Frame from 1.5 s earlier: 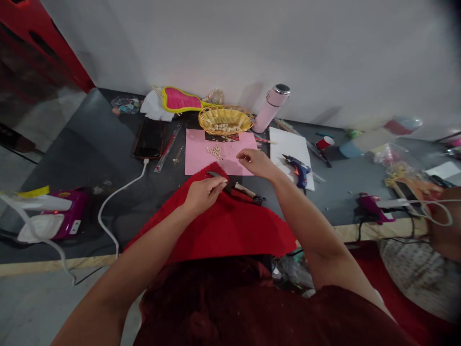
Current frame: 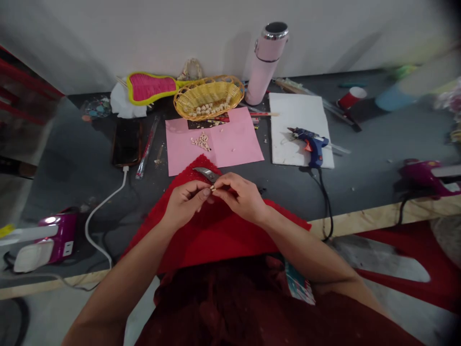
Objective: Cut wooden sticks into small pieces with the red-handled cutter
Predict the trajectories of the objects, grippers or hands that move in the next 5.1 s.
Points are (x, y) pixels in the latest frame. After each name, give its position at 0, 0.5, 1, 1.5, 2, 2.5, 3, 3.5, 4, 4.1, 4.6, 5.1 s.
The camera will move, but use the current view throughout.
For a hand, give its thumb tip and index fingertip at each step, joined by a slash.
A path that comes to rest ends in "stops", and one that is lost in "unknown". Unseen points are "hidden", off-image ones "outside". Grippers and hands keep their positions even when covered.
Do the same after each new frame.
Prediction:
red-handled cutter: (214, 177) (214, 177) (214, 177) (214, 177) (214, 177) (214, 177) (214, 177) (214, 177) (214, 177) (214, 177) (215, 189) (219, 186)
right hand: (216, 190)/(214, 190) (214, 192)/(211, 193) (214, 192)/(211, 193) (217, 189)/(212, 191) (219, 186)/(217, 190) (216, 189)/(215, 192) (215, 188)/(213, 191) (217, 184)/(216, 185) (211, 152)/(212, 154) (210, 146)/(210, 147) (226, 186)/(226, 182) (228, 192)/(230, 188)

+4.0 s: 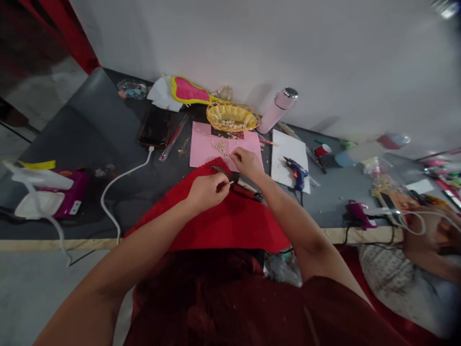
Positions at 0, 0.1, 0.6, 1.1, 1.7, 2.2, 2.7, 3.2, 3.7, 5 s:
red-handled cutter: (238, 185) (238, 185) (235, 184) (238, 182) (256, 166) (250, 172) (273, 159) (277, 161) (274, 160) (238, 177)
thin wooden stick: (230, 184) (229, 183) (230, 186) (228, 182) (224, 165) (219, 159) (223, 163) (229, 173) (240, 195) (218, 158)
left hand: (227, 186)/(227, 188) (227, 185)/(227, 187) (227, 188)/(227, 188) (226, 185)/(225, 187) (224, 167)/(222, 166) (220, 162)/(219, 162) (225, 166)/(221, 166) (230, 175)/(229, 174) (238, 196)/(240, 195) (219, 160)/(217, 160)
right hand: (232, 156)/(231, 158) (232, 151)/(230, 152) (240, 185)/(239, 182) (241, 191)/(241, 188) (250, 184)/(251, 181) (248, 182)/(248, 179) (263, 171)/(263, 175) (268, 167)/(265, 173) (267, 167)/(261, 172) (245, 193)/(240, 188)

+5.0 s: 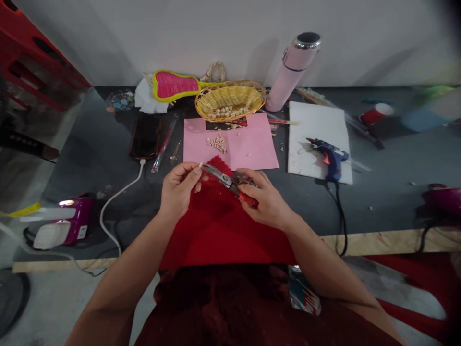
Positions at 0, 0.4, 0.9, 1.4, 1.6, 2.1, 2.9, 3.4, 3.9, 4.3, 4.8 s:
left hand: (201, 170)/(200, 168) (202, 170)/(202, 170) (203, 172)/(203, 172) (205, 174)/(204, 173) (205, 174)/(205, 174) (207, 175)/(205, 175) (208, 177)/(207, 174) (205, 177)/(209, 178) stops
right hand: (246, 199)/(237, 195) (243, 198)/(235, 193) (240, 200)/(236, 173) (238, 202)/(233, 178) (240, 201)/(234, 180) (239, 201)/(233, 178) (239, 200)/(232, 179) (240, 201)/(232, 180) (236, 202)/(232, 179) stops

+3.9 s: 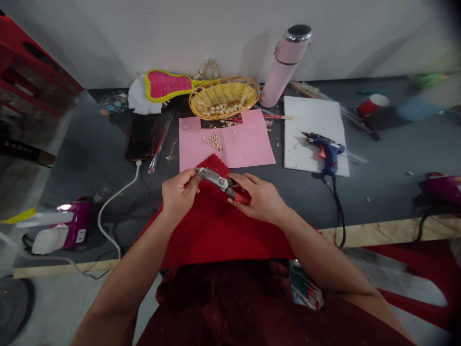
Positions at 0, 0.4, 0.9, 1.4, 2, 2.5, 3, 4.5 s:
left hand: (200, 176)/(204, 177) (201, 177)/(204, 181) (201, 177)/(204, 179) (201, 179)/(204, 184) (200, 178)/(205, 182) (202, 179)/(207, 180) (201, 180)/(208, 180) (202, 181)/(206, 187)
right hand: (233, 200)/(228, 176) (234, 200)/(228, 178) (233, 199)/(228, 177) (232, 201)/(227, 178) (233, 198)/(238, 198) (233, 202)/(230, 196) (231, 202)/(230, 192) (229, 206)/(229, 182)

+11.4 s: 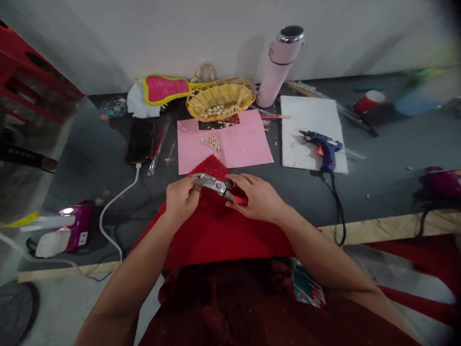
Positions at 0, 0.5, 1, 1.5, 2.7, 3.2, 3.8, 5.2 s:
left hand: (200, 182)/(206, 183) (202, 182)/(206, 187) (200, 180)/(205, 182) (201, 181)/(206, 182) (204, 185)/(206, 192) (201, 188)/(202, 198) (201, 190)/(205, 197) (199, 188)/(205, 192)
right hand: (227, 205)/(226, 178) (229, 206)/(227, 182) (227, 203)/(231, 179) (231, 201)/(230, 195) (233, 197)/(232, 198) (231, 201)/(235, 201) (228, 202)/(225, 174) (227, 203)/(224, 175)

